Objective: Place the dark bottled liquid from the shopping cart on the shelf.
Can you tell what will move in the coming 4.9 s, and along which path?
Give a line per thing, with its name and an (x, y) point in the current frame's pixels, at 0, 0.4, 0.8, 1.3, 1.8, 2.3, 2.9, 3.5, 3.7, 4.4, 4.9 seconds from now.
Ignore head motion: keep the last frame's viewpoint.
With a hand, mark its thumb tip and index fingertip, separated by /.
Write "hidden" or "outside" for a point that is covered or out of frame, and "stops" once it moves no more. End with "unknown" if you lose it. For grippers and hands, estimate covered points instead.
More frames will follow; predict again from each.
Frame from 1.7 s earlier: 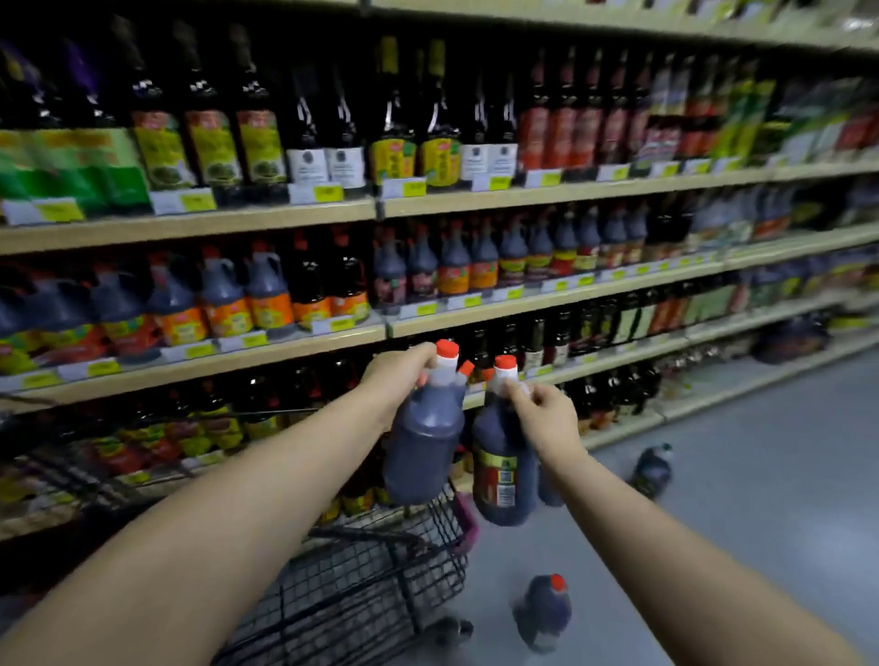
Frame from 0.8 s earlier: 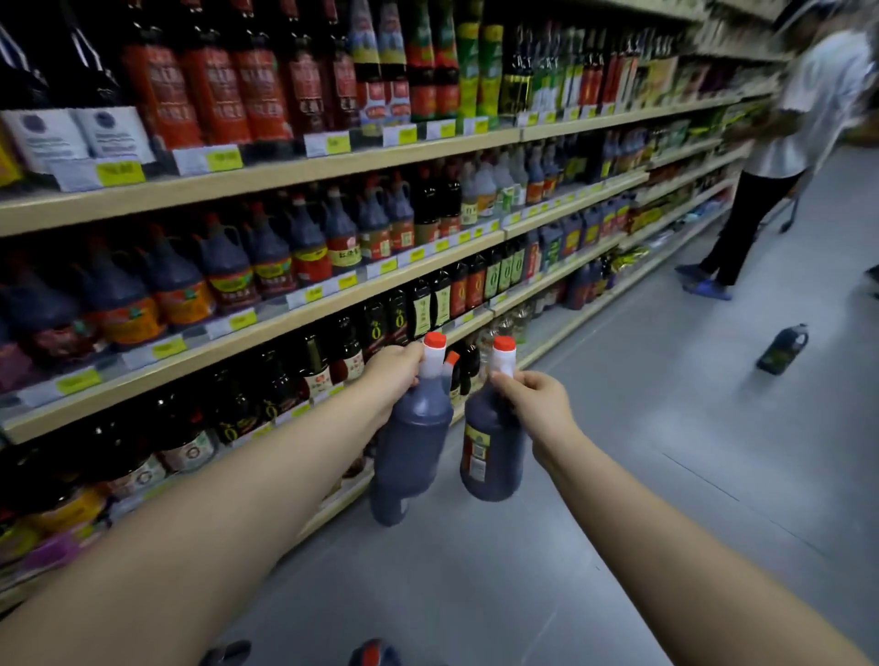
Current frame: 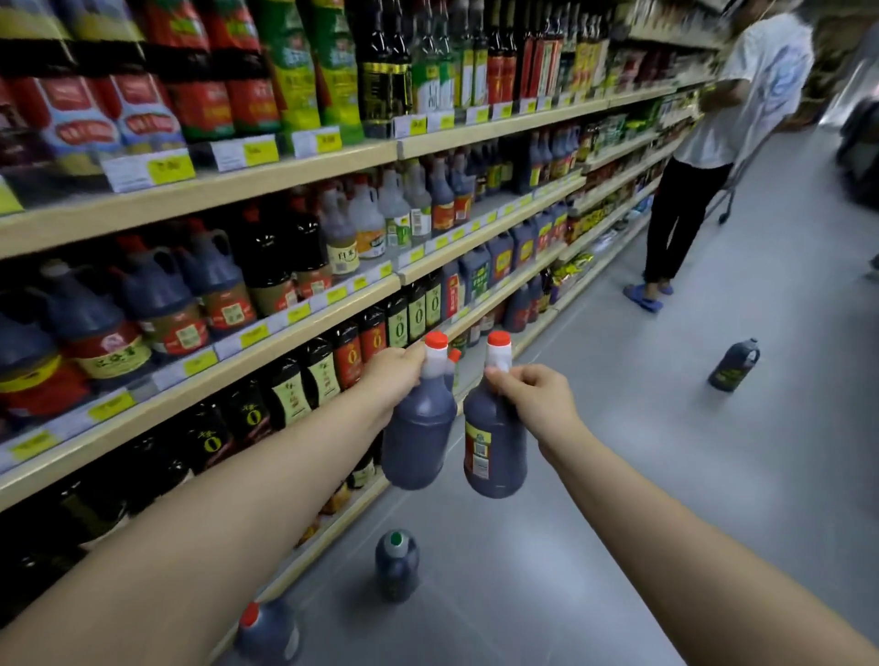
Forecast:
small dark vinegar jug with red and yellow label: (494, 426) (532, 341) (534, 280) (555, 235) (533, 191) (507, 167) (490, 183) (477, 190) stops
small dark vinegar jug with red and yellow label: (419, 422) (485, 310) (503, 248) (535, 212) (527, 179) (524, 167) (542, 158) (539, 155) (546, 148) stops
left hand: (418, 345)/(428, 372) (475, 278)/(478, 293) (493, 235)/(496, 245) (510, 202)/(513, 218) (494, 178)/(497, 181) (482, 171)/(486, 174) (485, 172)/(489, 177) (480, 173)/(489, 174) (493, 165)/(499, 168) (518, 142)/(520, 151) (523, 150)/(530, 154)
right hand: (485, 366)/(496, 394) (529, 300)/(536, 313) (542, 253)/(542, 262) (552, 210)/(555, 217) (533, 180)/(543, 175) (507, 158)/(517, 156) (493, 172)/(495, 169) (483, 168)/(477, 176) (484, 170)/(477, 177) (522, 186)/(519, 173) (523, 183)/(523, 169)

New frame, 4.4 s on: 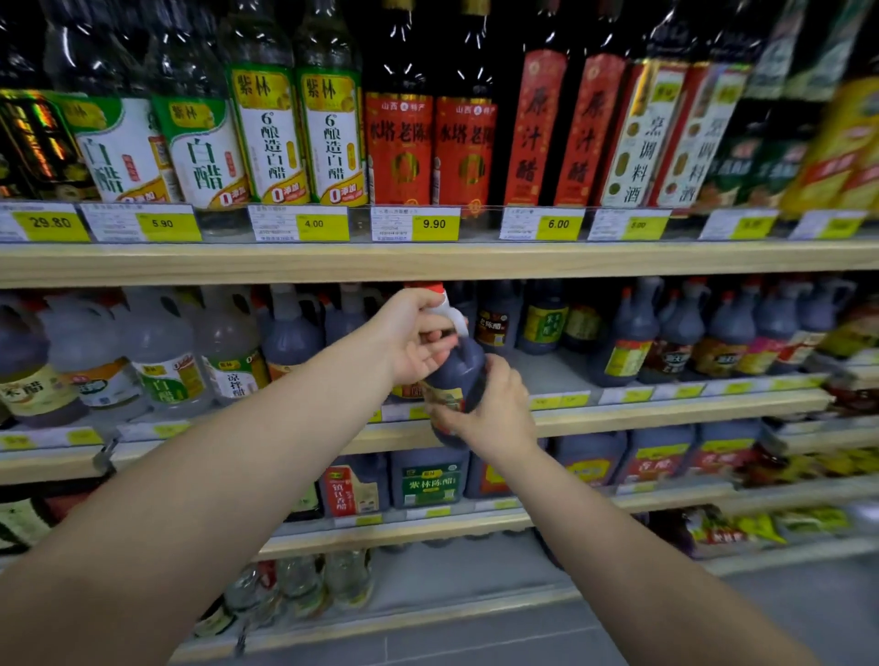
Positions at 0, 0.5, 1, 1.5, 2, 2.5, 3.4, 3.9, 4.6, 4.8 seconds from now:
small dark vinegar jug with red and yellow label: (453, 378) (486, 367) (488, 336) (475, 338) (476, 336) (474, 337) (437, 360) hidden hidden hidden
left hand: (446, 303)/(465, 322) (465, 324)/(484, 337) (407, 419)/(386, 406) (402, 424)/(387, 400) (419, 402)/(422, 331) (415, 396)/(421, 332) (84, 573)/(51, 479) outside unknown
right hand: (428, 403)/(480, 361) (458, 391)/(506, 353) (467, 365)/(502, 322) (462, 364)/(490, 333) (463, 377)/(499, 333) (464, 373)/(497, 337) (170, 554)/(176, 454) outside unknown

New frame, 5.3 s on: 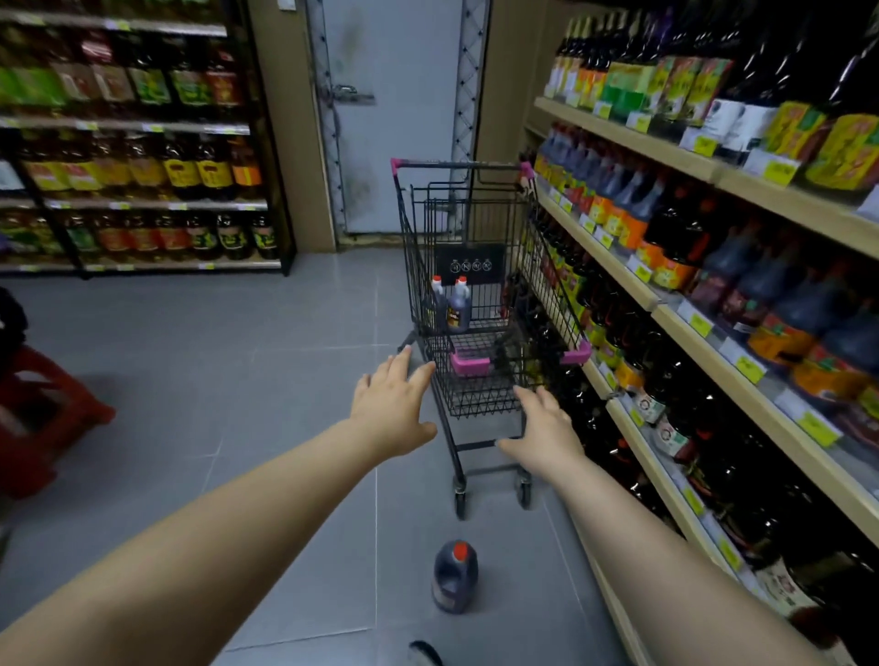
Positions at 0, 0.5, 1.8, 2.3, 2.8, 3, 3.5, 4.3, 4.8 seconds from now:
small dark vinegar jug with brown label: (460, 303) (460, 303) (460, 303) (459, 298) (495, 283) (514, 266) (519, 267) (452, 457) outside
small dark vinegar jug with green label: (437, 303) (437, 303) (437, 303) (455, 281) (477, 255) (490, 227) (495, 196) (489, 366) (617, 654)
left hand: (435, 422)/(430, 355) (413, 324)/(410, 287) unknown
right hand: (499, 438)/(516, 382) (457, 334)/(473, 302) (474, 286)/(479, 284) (461, 295)/(462, 295) (500, 263)/(502, 269) (527, 247)/(523, 248) (543, 242)/(534, 242) (483, 451)/(470, 433) outside

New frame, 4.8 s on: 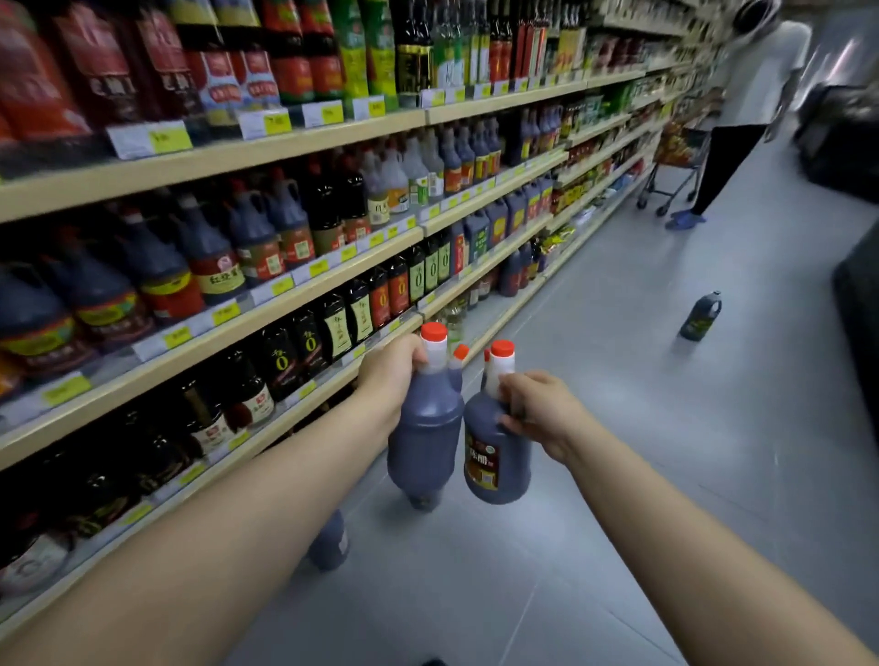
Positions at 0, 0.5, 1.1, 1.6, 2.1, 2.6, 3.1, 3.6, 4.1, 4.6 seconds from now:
small dark vinegar jug with brown label: (497, 433) (551, 276) (562, 198) (550, 162) (568, 131) (551, 110) (547, 108) (536, 121) (534, 121) (554, 98)
small dark vinegar jug with green label: (426, 423) (496, 290) (514, 223) (510, 189) (531, 172) (516, 158) (523, 160) (525, 161) (527, 154) (532, 146)
left hand: (421, 357)/(410, 362) (488, 246)/(481, 247) (498, 191)/(497, 192) (500, 164)/(500, 163) (517, 150)/(518, 150) (506, 133)/(509, 136) (507, 142)/(514, 142) (508, 145)/(516, 143) (511, 141)/(520, 138) (521, 130)/(531, 131)
right hand: (503, 381)/(503, 388) (550, 263)/(547, 267) (547, 205)/(551, 208) (538, 174)/(545, 174) (547, 141)/(556, 150) (533, 124)/(545, 126) (521, 127)/(528, 128) (511, 130)/(505, 132) (506, 128)/(505, 137) (526, 144)/(530, 142)

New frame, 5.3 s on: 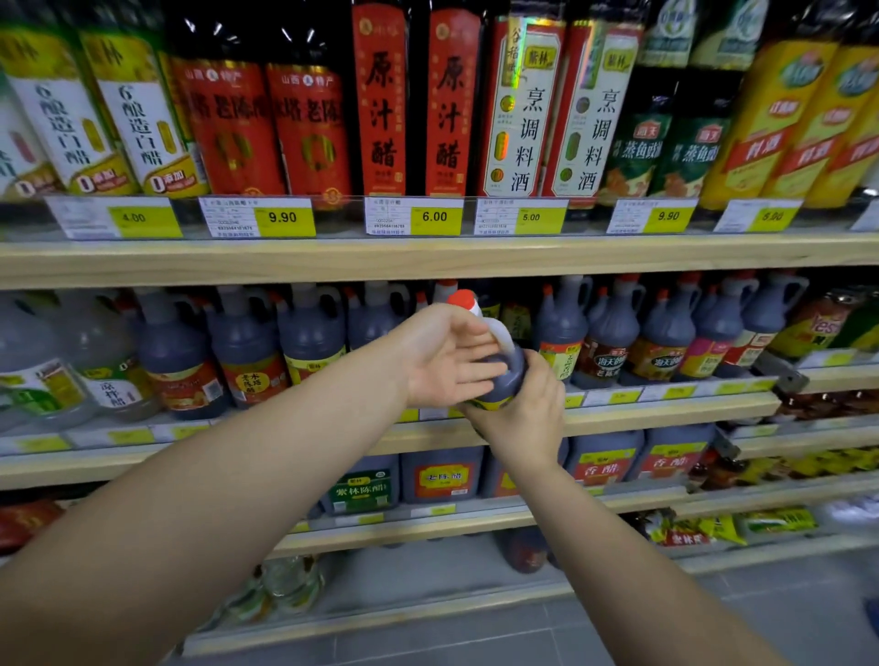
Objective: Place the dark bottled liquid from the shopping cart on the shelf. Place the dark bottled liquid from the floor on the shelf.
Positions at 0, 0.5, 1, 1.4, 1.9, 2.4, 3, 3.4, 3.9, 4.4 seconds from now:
small dark vinegar jug with green label: (492, 360) (512, 343) (504, 349) (504, 347) (503, 344) (503, 348) (496, 344) (496, 344) (496, 344) hidden
left hand: (487, 339)/(512, 347) (433, 395)/(433, 404) (453, 361)/(462, 359) (456, 357)/(465, 353) (440, 356)/(433, 318) (441, 404)/(445, 330) (443, 407)/(441, 334) (399, 434)/(390, 362) outside outside
right hand: (458, 398)/(519, 355) (488, 366)/(530, 323) (487, 371)/(529, 334) (490, 365)/(535, 331) (477, 362)/(527, 312) (494, 387)/(529, 323) (494, 388)/(525, 327) (459, 397)/(487, 325) outside/(85, 551) outside

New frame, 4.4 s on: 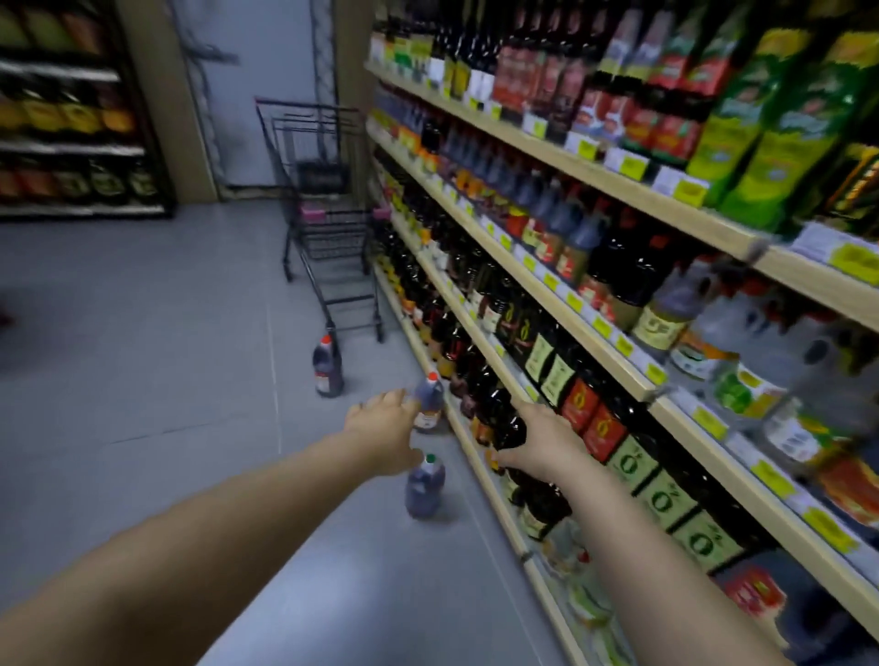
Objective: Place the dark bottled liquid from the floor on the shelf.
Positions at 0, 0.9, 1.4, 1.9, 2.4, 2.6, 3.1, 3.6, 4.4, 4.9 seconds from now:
large dark vinegar bottle with red cap and red-white label: (327, 367) (327, 367) (327, 367) (327, 367) (330, 364) (330, 366) (339, 350) (347, 255) (322, 316) (413, 423)
left hand: (424, 452)/(415, 398) (281, 271)/(278, 252) (281, 266)/(284, 245) (297, 316)/(304, 299) (319, 360)/(322, 350) (321, 365)/(323, 354) (333, 339)/(338, 331) (337, 242)/(362, 235) (313, 289)/(372, 290) (400, 390)/(475, 406)
right hand: (493, 451)/(514, 394) (340, 286)/(357, 270) (330, 281)/(351, 267) (329, 322)/(345, 312) (325, 362)/(336, 360) (329, 360)/(328, 360) (340, 330)/(344, 333) (341, 226)/(342, 231) (328, 263)/(323, 276) (437, 388)/(432, 408)

